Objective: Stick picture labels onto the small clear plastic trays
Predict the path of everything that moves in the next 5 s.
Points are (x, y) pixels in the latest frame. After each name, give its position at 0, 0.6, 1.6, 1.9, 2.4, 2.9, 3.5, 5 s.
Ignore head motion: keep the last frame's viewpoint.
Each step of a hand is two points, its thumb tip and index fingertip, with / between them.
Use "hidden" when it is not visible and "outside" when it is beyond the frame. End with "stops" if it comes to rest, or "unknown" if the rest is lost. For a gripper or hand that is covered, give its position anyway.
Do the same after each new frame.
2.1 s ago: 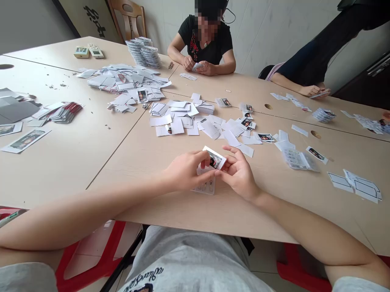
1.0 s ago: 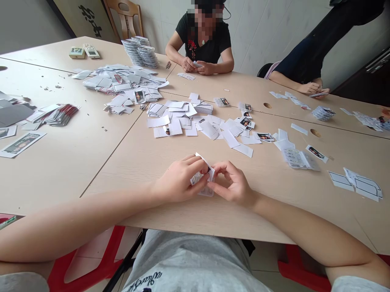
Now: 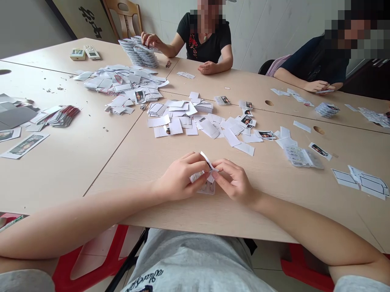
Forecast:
black picture label: (208, 161) (206, 161) (206, 156) (205, 155) (199, 152) (196, 147) (200, 143) (211, 171)
white label backing paper: (208, 163) (208, 167) (210, 166) (210, 164) (212, 161) (212, 157) (216, 153) (220, 181)
left hand: (208, 176)/(210, 178) (204, 175)/(206, 179) (205, 163)/(200, 167) (200, 157)/(195, 161) (195, 150)/(190, 151) (191, 142)/(186, 146) (191, 138)/(195, 143) (201, 180)/(200, 184)
right hand: (214, 175)/(213, 178) (215, 175)/(214, 178) (219, 165)/(216, 172) (219, 163)/(218, 170) (221, 160)/(221, 168) (222, 157)/(220, 165) (225, 153)/(225, 163) (223, 161)/(221, 172)

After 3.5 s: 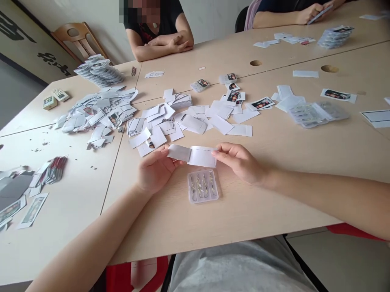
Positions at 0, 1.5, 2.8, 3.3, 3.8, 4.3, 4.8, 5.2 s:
black picture label: (180, 152) (203, 180) (197, 167) (197, 163) (197, 164) (196, 162) (195, 161) (194, 159)
white label backing paper: (203, 157) (214, 193) (207, 180) (207, 177) (210, 179) (210, 178) (210, 177) (209, 175)
left hand: (169, 151)/(176, 154) (195, 195)/(194, 200) (191, 172)/(187, 181) (188, 168)/(185, 178) (187, 168)/(183, 178) (187, 166)/(183, 177) (184, 166)/(181, 176) (185, 162)/(179, 172)
right hand: (213, 153)/(217, 163) (212, 165)/(216, 176) (216, 157)/(221, 165) (216, 154)/(220, 163) stops

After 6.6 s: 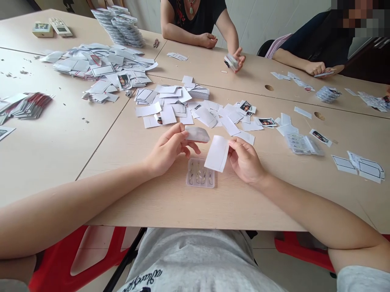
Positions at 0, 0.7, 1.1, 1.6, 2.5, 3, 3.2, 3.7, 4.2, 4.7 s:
black picture label: (197, 135) (194, 134) (205, 142) (204, 138) (223, 132) (209, 158) (207, 154) (205, 153) (196, 124) (213, 165)
white label backing paper: (217, 153) (226, 126) stops
left hand: (189, 133)/(183, 139) (192, 133)/(187, 141) (200, 148)/(198, 144) (200, 151)/(200, 145) (204, 151)/(206, 142) (206, 151)/(189, 177) (206, 159)/(197, 173) (202, 156)/(192, 167) (200, 150)/(205, 135) (210, 198)/(231, 161)
right hand: (229, 140)/(231, 149) (236, 136)/(235, 130) (214, 164)/(205, 160) (216, 157)/(211, 153) (215, 162)/(210, 138) (211, 174)/(204, 164) (212, 170)/(204, 160) (211, 166)/(202, 156) (214, 208)/(223, 199) (218, 268)/(240, 242)

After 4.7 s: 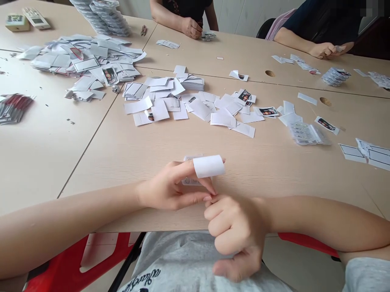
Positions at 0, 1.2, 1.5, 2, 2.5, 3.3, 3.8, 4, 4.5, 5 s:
black picture label: (208, 166) (199, 157) (202, 158) (203, 157) (210, 157) (215, 157) (208, 158) (208, 157) (205, 156) (203, 155)
small clear plastic tray: (196, 170) (196, 170) (196, 170) (196, 170) (196, 170) (201, 165) (209, 169) stops
left hand: (206, 201)/(227, 163) (196, 158)/(182, 166) (204, 160)/(188, 169) (197, 156)/(184, 169) (198, 164)/(179, 166) (202, 180)/(197, 149) (218, 173)/(193, 165) (210, 165)/(193, 168) (198, 154)/(188, 164) (200, 153)/(187, 163)
right hand: (217, 279)/(241, 247) (201, 178)/(219, 165) (201, 172)/(216, 170) (211, 160)/(218, 167) (219, 153)/(229, 163) (213, 159)/(215, 165) (206, 164)/(225, 170) (205, 163)/(224, 169) (215, 152)/(220, 165) (214, 152)/(211, 161)

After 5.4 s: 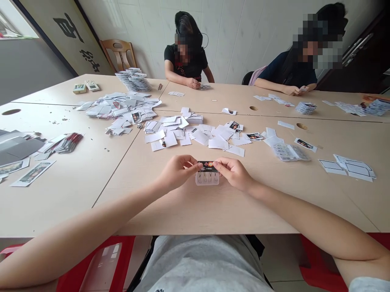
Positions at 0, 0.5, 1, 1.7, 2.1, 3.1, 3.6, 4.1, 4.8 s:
black picture label: (207, 166) (211, 168) (213, 175) (214, 175) stops
right hand: (213, 164)/(216, 173) (216, 162)/(220, 172) (217, 169)/(220, 177) (217, 169)/(224, 177) (217, 170)/(226, 177) (218, 170)/(227, 178) (219, 170)/(226, 178) (218, 170)/(226, 178) (218, 167)/(237, 172)

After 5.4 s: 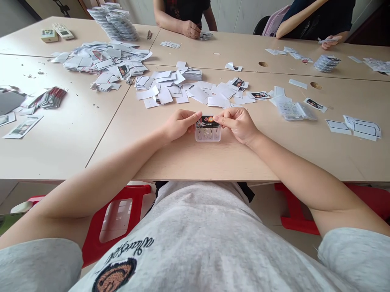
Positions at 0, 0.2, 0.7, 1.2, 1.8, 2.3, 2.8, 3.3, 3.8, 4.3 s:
black picture label: (208, 122) (208, 119) (210, 118) (207, 121) (205, 120) (218, 57) (217, 25) stops
small clear plastic tray: (208, 130) (208, 127) (208, 126) (207, 129) (204, 130) (215, 56) (219, 26) stops
small clear plastic tray: (289, 111) (289, 111) (289, 111) (289, 111) (289, 111) (289, 111) (281, 105) (277, 106) (248, 108) (213, 122)
small clear plastic tray: hidden hidden hidden hidden hidden hidden hidden (279, 103) (259, 91) (246, 104)
left hand: (205, 112)/(195, 130) (203, 110)/(193, 128) (208, 115)/(194, 128) (208, 125)/(195, 130) (202, 115)/(197, 132) (197, 114)/(199, 110) (198, 120)/(201, 122) (199, 120)/(201, 123) (199, 121)/(201, 123) (199, 133)/(206, 122)
right hand: (214, 118)/(231, 126) (220, 102)/(224, 120) (204, 123)/(208, 123) (212, 118)/(208, 127) (211, 121)/(210, 132) (227, 70)/(229, 78) (269, 102)/(272, 100) (269, 114)/(273, 101) (270, 91)/(260, 80) (246, 105)/(241, 93)

